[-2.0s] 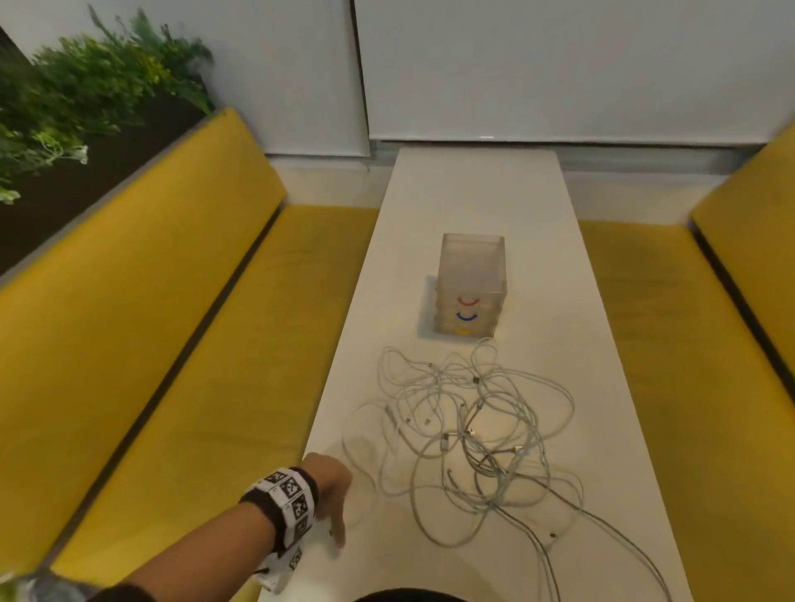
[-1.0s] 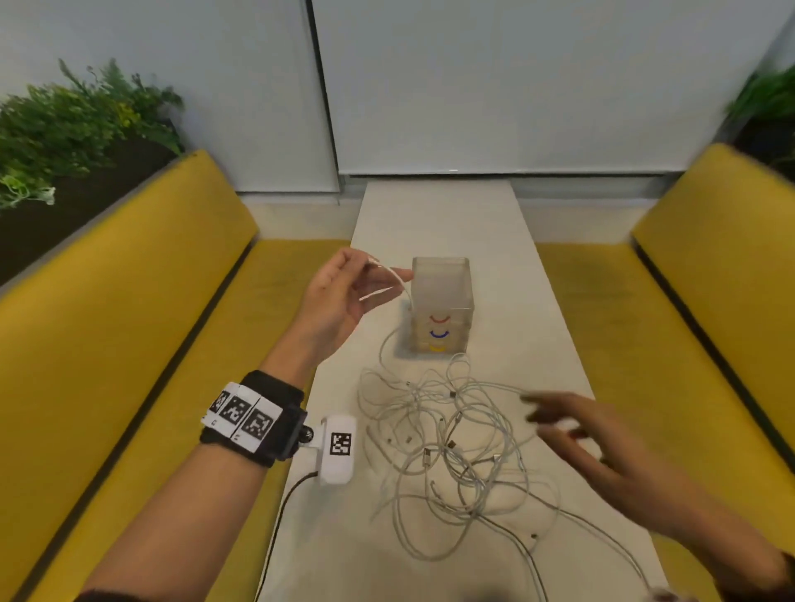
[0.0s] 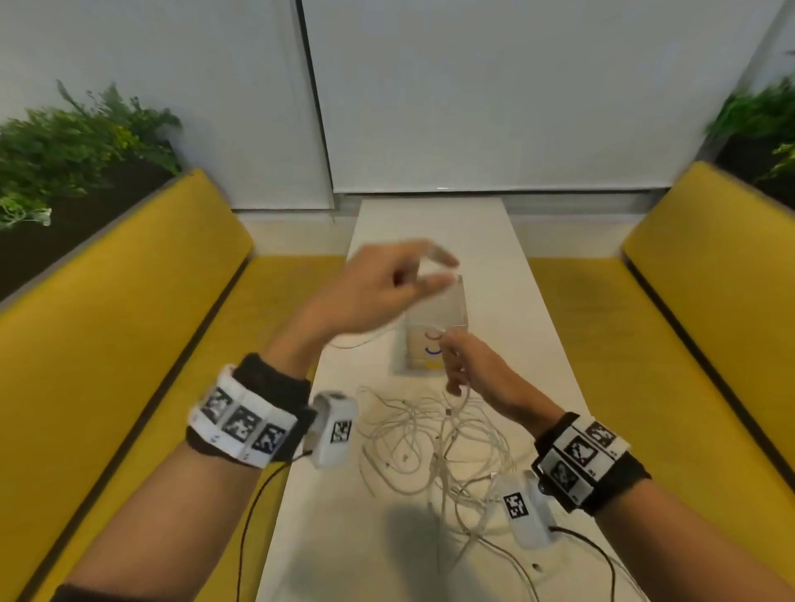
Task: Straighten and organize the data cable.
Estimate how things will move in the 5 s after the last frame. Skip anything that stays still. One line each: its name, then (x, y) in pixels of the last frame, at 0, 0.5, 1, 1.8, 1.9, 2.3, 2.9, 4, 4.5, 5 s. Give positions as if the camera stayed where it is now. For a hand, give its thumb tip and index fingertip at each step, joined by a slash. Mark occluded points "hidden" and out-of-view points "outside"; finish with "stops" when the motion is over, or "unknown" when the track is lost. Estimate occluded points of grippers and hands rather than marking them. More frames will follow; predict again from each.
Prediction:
left hand: (446, 269)/(456, 270) (379, 232)/(356, 257) (375, 236)/(360, 255) (427, 330)/(416, 365) (436, 343)/(432, 377) (444, 365)/(434, 386) (459, 366)/(471, 338) (422, 300)/(415, 313) (430, 312)/(419, 323) (418, 301)/(410, 331)
right hand: (442, 330)/(446, 354) (468, 372)/(491, 402) (534, 377)/(533, 398) (484, 456)/(490, 449) (473, 440)/(481, 446) (465, 355)/(457, 360) (473, 369)/(441, 360) (406, 368)/(392, 381) (447, 343)/(454, 367) (468, 337)/(481, 368)

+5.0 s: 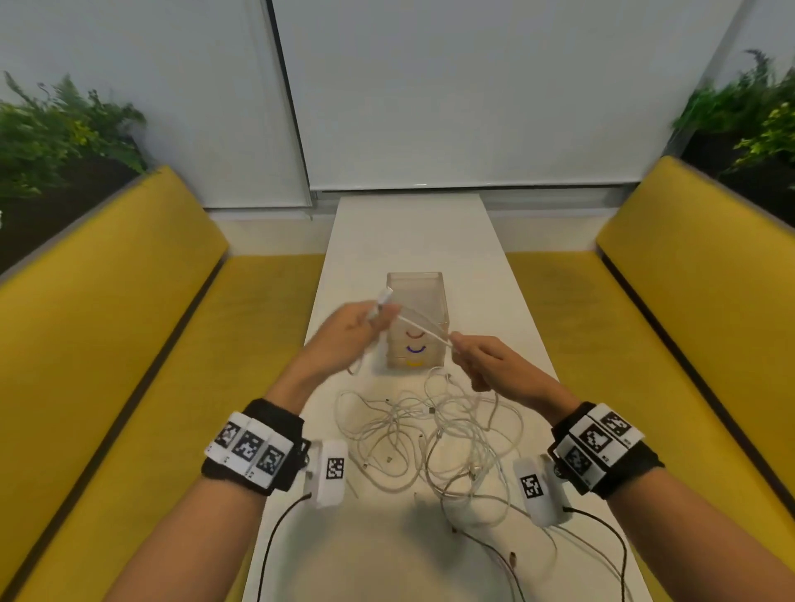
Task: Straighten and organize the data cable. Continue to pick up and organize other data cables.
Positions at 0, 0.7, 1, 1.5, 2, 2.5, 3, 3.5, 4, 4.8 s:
bunch of white data cables: (432, 434) (437, 434) (439, 427) (440, 431) (441, 439) (446, 439) (449, 434) (443, 436) (437, 429) (436, 430)
left hand: (398, 302)/(391, 333) (445, 376)/(458, 350) (430, 335)/(415, 362) (366, 261)/(360, 297) (397, 322)/(394, 334) (429, 337)/(427, 350) (445, 322)/(450, 324) (336, 271)/(355, 289) (340, 259)/(354, 279) (376, 293)/(372, 309)
right hand: (449, 337)/(463, 367) (438, 361)/(425, 365) (451, 358)/(469, 379) (492, 332)/(497, 362) (517, 436)/(519, 437) (501, 463)/(512, 472) (446, 316)/(444, 331) (447, 354)/(463, 374) (473, 372)/(468, 352) (481, 480)/(483, 481)

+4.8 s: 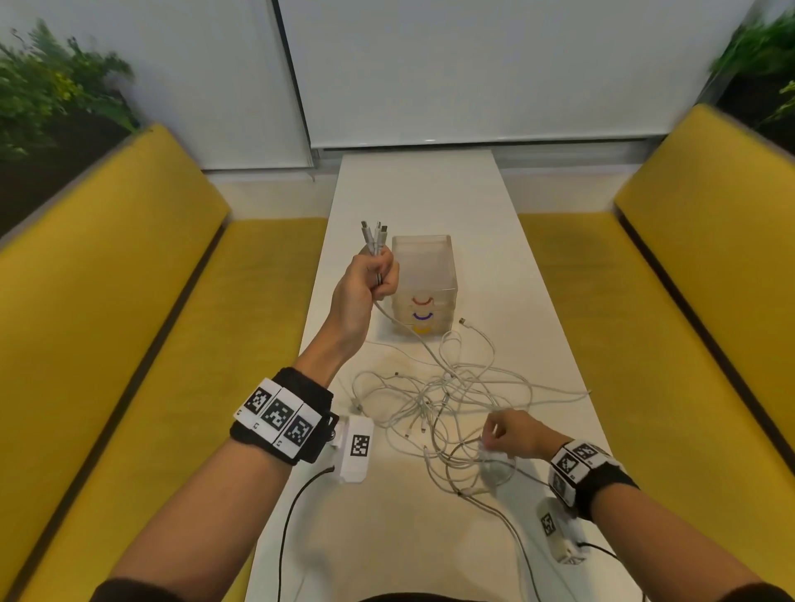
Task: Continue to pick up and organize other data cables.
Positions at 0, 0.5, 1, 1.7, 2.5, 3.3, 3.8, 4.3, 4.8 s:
bunch of white data cables: (443, 400) (443, 402) (442, 407) (450, 404) (445, 405) (451, 401) (444, 394) (437, 391) (419, 402)
left hand: (379, 258)/(375, 276) (398, 271)/(396, 288) (416, 298)/(409, 307) (434, 305)/(431, 317) (385, 248)/(395, 274) (437, 293)/(421, 313) (352, 236)/(339, 263) (385, 277)/(358, 301) (356, 297)/(361, 301)
right hand: (488, 447)/(489, 447) (468, 513)/(482, 497) (486, 433)/(481, 429) (496, 305)/(481, 339) (460, 343)/(480, 363) (476, 314)/(481, 336) (557, 318)/(561, 344) (499, 337)/(493, 335) (465, 344)/(474, 344)

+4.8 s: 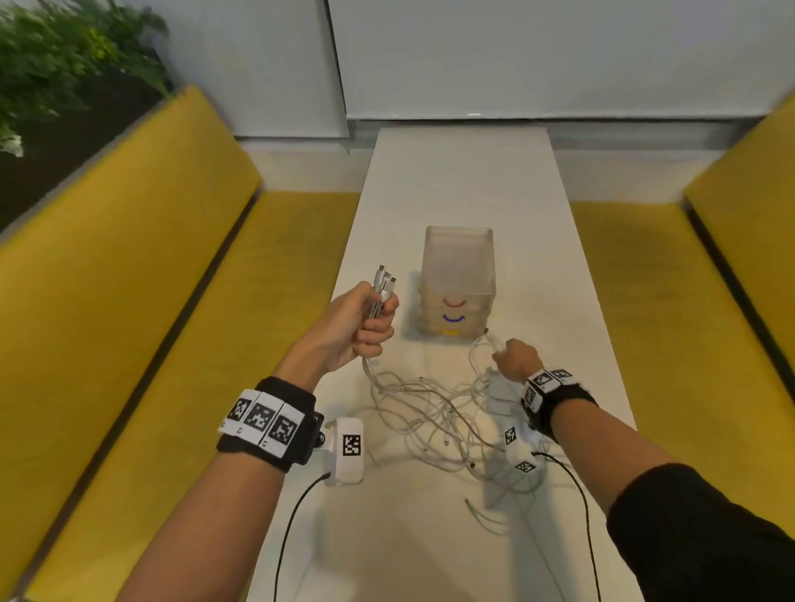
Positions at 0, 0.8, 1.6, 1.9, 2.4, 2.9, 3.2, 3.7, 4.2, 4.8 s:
bunch of white data cables: (441, 420) (465, 421) (434, 423) (430, 421) (421, 421) (448, 416) (457, 414) (449, 419) (454, 418) (458, 419)
left hand: (380, 304)/(385, 311) (358, 328)/(341, 329) (353, 357)/(340, 355) (354, 355)/(340, 354) (368, 355)/(355, 353) (390, 285)/(387, 297) (420, 263)/(425, 276) (360, 238)/(378, 256) (329, 227)/(346, 238) (413, 271)/(410, 293)
right hand: (497, 353)/(507, 353) (589, 281)/(577, 282) (484, 367)/(480, 368) (464, 367)/(480, 376) (432, 381)/(437, 386) (436, 271)/(440, 271) (419, 282)/(424, 284) (426, 280)/(430, 302) (441, 307)/(463, 331) (470, 308)/(494, 323)

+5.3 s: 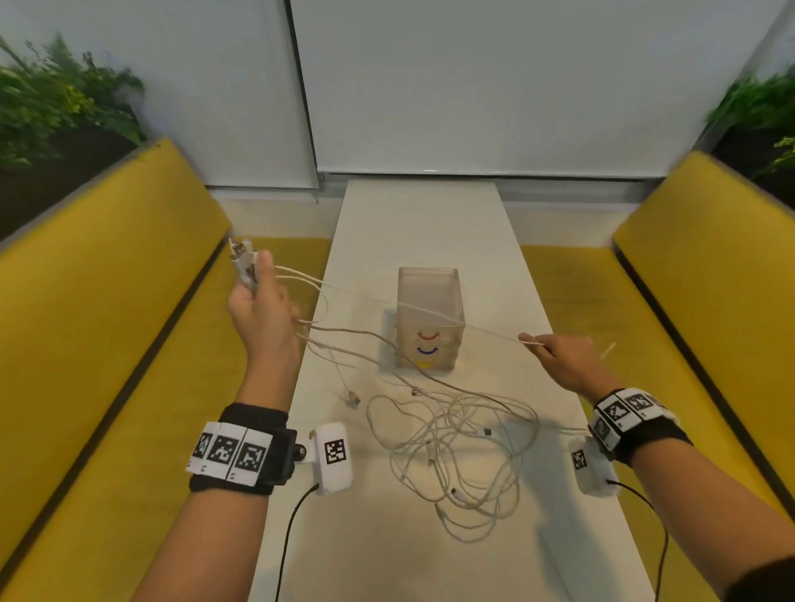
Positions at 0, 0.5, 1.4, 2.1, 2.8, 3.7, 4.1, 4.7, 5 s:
bunch of white data cables: (447, 425) (438, 431) (418, 429) (435, 428) (432, 425) (434, 395) (440, 395) (460, 391) (459, 381)
left hand: (270, 255)/(277, 273) (394, 336)/(375, 351) (333, 302)/(326, 336) (334, 299)/(318, 330) (320, 296)/(304, 319) (334, 184)/(342, 219) (363, 212)/(367, 235) (458, 247)/(463, 257) (371, 200)/(389, 225)
right hand: (522, 334)/(544, 364) (489, 366)/(466, 370) (457, 388)/(454, 394) (531, 327)/(528, 328) (483, 328)/(476, 329) (466, 496)/(462, 496) (493, 356)/(487, 350) (464, 273)/(468, 263) (465, 316)/(471, 331)

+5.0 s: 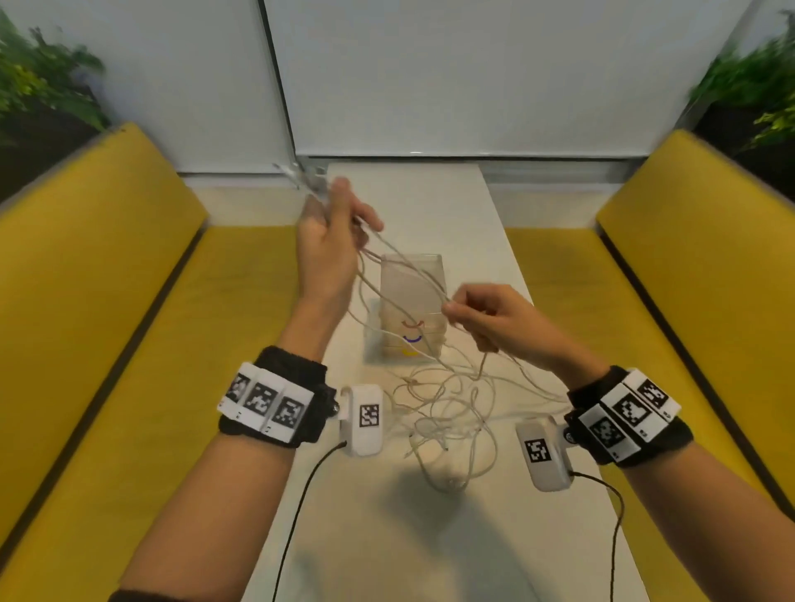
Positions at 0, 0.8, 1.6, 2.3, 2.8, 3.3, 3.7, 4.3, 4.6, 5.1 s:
bunch of white data cables: (441, 372) (458, 371) (457, 335) (452, 350) (468, 391) (464, 381) (437, 353) (440, 403) (447, 403) (436, 398)
left hand: (343, 186)/(363, 212) (428, 247)/(436, 256) (347, 191)/(350, 186) (330, 197)/(331, 204) (473, 317)/(479, 295) (446, 251)/(408, 270) (331, 58)/(322, 109) (435, 210)/(431, 231) (408, 184)/(404, 200) (416, 229)/(397, 245)
right hand: (446, 305)/(453, 320) (460, 291)/(462, 300) (470, 300)/(493, 321) (506, 316)/(535, 332) (466, 317)/(458, 331) (462, 310)/(481, 320) (488, 333)/(504, 366) (495, 441)/(505, 439) (456, 483)/(457, 479) (460, 402)/(464, 407)

